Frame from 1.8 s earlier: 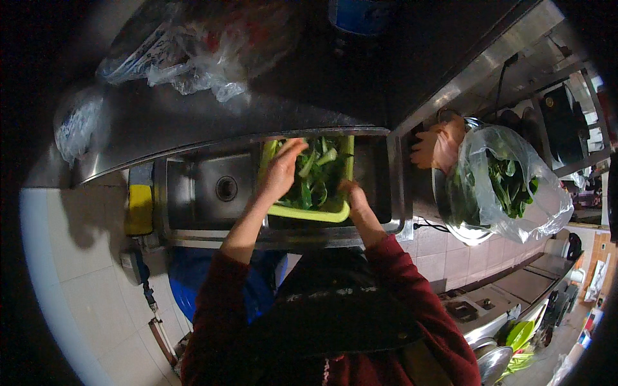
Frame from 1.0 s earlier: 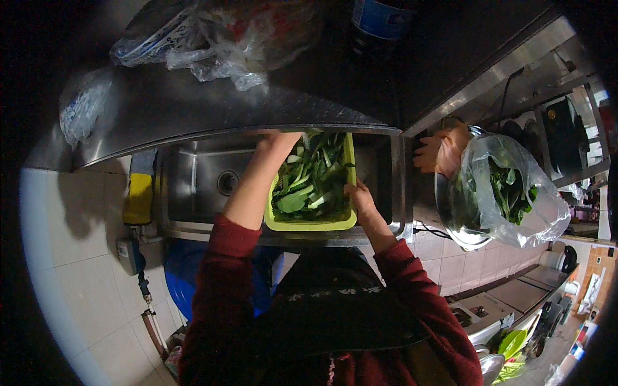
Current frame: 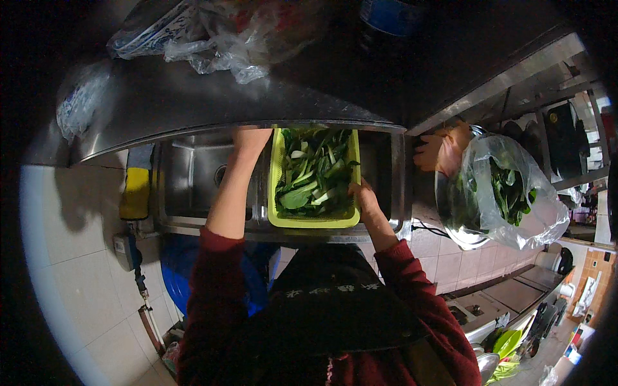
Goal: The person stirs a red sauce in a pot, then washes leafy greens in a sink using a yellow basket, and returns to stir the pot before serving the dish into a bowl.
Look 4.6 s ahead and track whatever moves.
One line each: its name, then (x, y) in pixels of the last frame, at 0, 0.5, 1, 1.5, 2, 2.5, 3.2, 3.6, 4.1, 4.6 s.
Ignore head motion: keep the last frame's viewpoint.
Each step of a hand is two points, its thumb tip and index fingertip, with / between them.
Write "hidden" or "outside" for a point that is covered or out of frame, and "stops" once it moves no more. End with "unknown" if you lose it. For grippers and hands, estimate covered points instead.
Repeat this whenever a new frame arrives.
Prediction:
yellow basket of leafy greens: (315, 176) (318, 178) (320, 175) (321, 174) (281, 178) (261, 188) (261, 187) (261, 187) hidden hidden
left hand: (274, 110)/(267, 105) (277, 174)/(274, 176) (280, 177)/(278, 179) (283, 174)/(282, 175) (246, 187)/(238, 178) (232, 203)/(227, 196) (217, 184)/(216, 182) (301, 192)/(307, 180) (429, 283)/(432, 278) (498, 314)/(498, 313)
right hand: (350, 190)/(346, 180) (354, 190)/(351, 175) (354, 189)/(352, 174) (356, 186)/(353, 176) (314, 187)/(316, 169) (291, 206)/(295, 185) (309, 195)/(310, 188) (392, 249)/(384, 257) (473, 288)/(468, 285) (548, 303)/(549, 300)

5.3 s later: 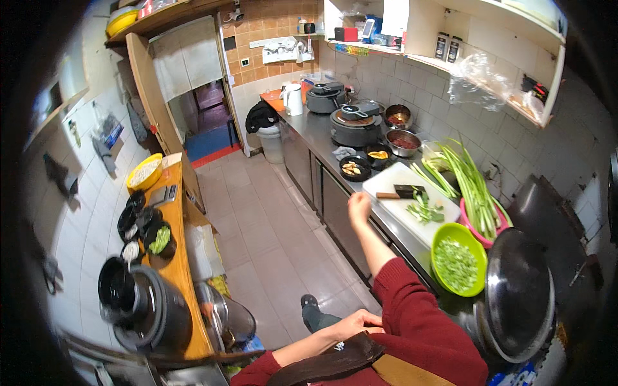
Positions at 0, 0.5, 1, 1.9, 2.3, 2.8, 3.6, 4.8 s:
left hand: (382, 332)/(390, 329) (245, 206)/(247, 207) (242, 155)/(242, 159) (295, 124)/(295, 126) (332, 117)/(337, 114) (333, 117)/(339, 114) (336, 118)/(340, 115) (353, 103)/(351, 105)
right hand: (353, 198)/(350, 200) (273, 209)/(270, 209) (335, 144)/(344, 148) (334, 144)/(339, 146) (334, 144)/(339, 145) (334, 145)/(338, 146) (334, 147)/(339, 148) (353, 128)/(359, 122)

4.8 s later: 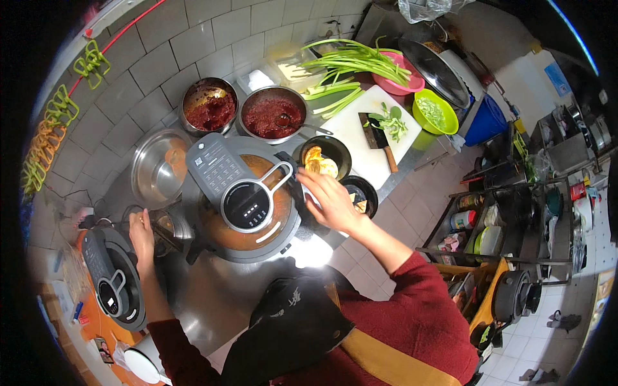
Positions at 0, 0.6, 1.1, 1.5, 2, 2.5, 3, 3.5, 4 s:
wooden chopsticks: (154, 228) (159, 278) (182, 312) (207, 303) (233, 264) hidden hidden hidden hidden
glass cooker lid with control panel: (241, 201) (243, 198) (241, 199) (233, 191) (228, 187) (243, 199) (183, 142) (175, 112) (178, 108)
left hand: (144, 211)/(143, 217) (139, 287)/(146, 281) (172, 324)/(175, 316) (203, 322)/(202, 310) (237, 253)/(232, 245) (277, 261)/(276, 256) (250, 252)/(247, 245) (233, 223)/(233, 218) (208, 243)/(205, 238)
right hand: (311, 203)/(303, 186) (290, 180)/(291, 175) (290, 176)/(293, 171) (271, 153)/(280, 143) (259, 141)/(271, 128) (276, 173)/(285, 163) (225, 93)/(232, 82) (202, 61)/(205, 56) (244, 61)/(239, 53)

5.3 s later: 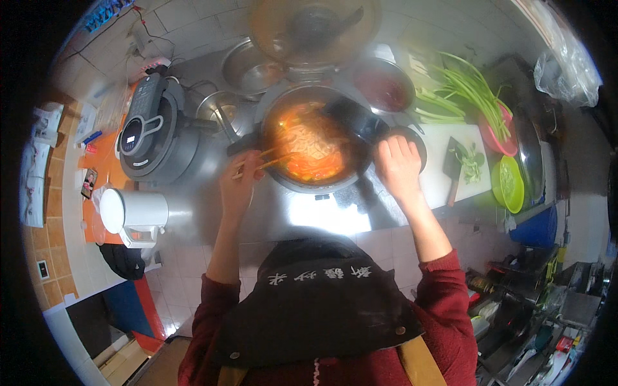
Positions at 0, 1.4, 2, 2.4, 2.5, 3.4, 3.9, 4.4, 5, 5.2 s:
wooden chopsticks: (265, 160) (260, 137) (293, 160) (261, 136) (263, 129) (277, 125) (274, 158) (276, 158) (269, 155) (271, 163)
black bowl: (355, 122) (306, 233) (259, 210) stops
grey cleaning cloth: (373, 193) (373, 193) (365, 190) (401, 192) stops
left hand: (251, 157)/(257, 155) (252, 126)/(256, 129) (288, 154)/(292, 154) (258, 134)/(262, 131) (258, 134)/(261, 127) (280, 128)/(281, 122) (266, 148)/(273, 146) (260, 153)/(267, 151) (258, 150)/(264, 149) (262, 160)/(266, 158)
right hand: (380, 151)/(387, 155) (328, 243)/(329, 252) (341, 203)/(341, 195) (395, 199)/(395, 193) (394, 202)/(392, 197) (373, 223)/(368, 223) (371, 231)/(366, 231) stops

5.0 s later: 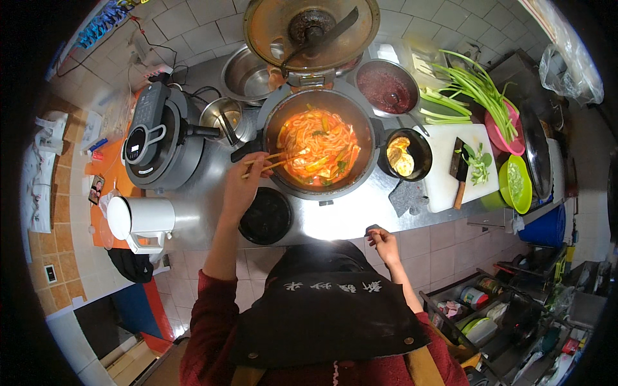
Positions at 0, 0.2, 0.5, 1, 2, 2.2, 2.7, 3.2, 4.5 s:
wooden chopsticks: (271, 162) (273, 170) (267, 161) (266, 160) (259, 164) (257, 161) (269, 160) (274, 161) (275, 149)
left hand: (260, 157)/(266, 156) (264, 167)/(268, 164) (256, 153)/(264, 154) (257, 154)/(263, 154) (251, 158)/(256, 156) (250, 161)/(253, 158) (264, 157)/(266, 153) (269, 148)/(276, 151) (268, 141)/(272, 140)

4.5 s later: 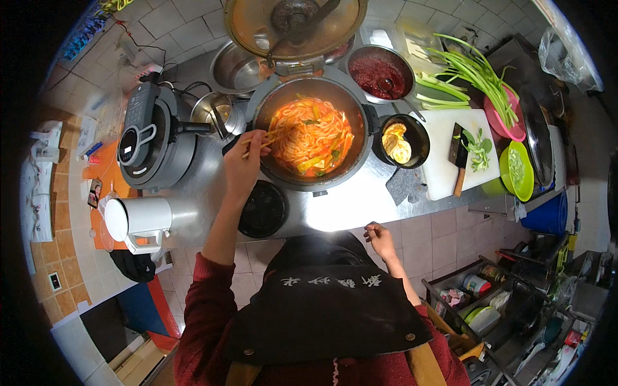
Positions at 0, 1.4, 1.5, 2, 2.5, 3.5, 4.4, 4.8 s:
wooden chopsticks: (265, 141) (286, 138) (280, 137) (264, 159) (255, 141) (251, 158) (248, 147) (207, 121)
left hand: (256, 134)/(261, 132) (286, 134)/(285, 128) (272, 136)/(275, 130) (260, 151)/(265, 149) (252, 138)/(255, 136) (242, 150)/(245, 148) (240, 135)/(246, 140) (181, 126)/(191, 123)
right hand: (369, 229)/(365, 230) (370, 231)/(366, 231) (370, 230)/(366, 230) (369, 225)/(365, 223) (368, 227)/(364, 226) (387, 163)/(382, 163) (389, 139)/(388, 138) (391, 137)/(390, 134)

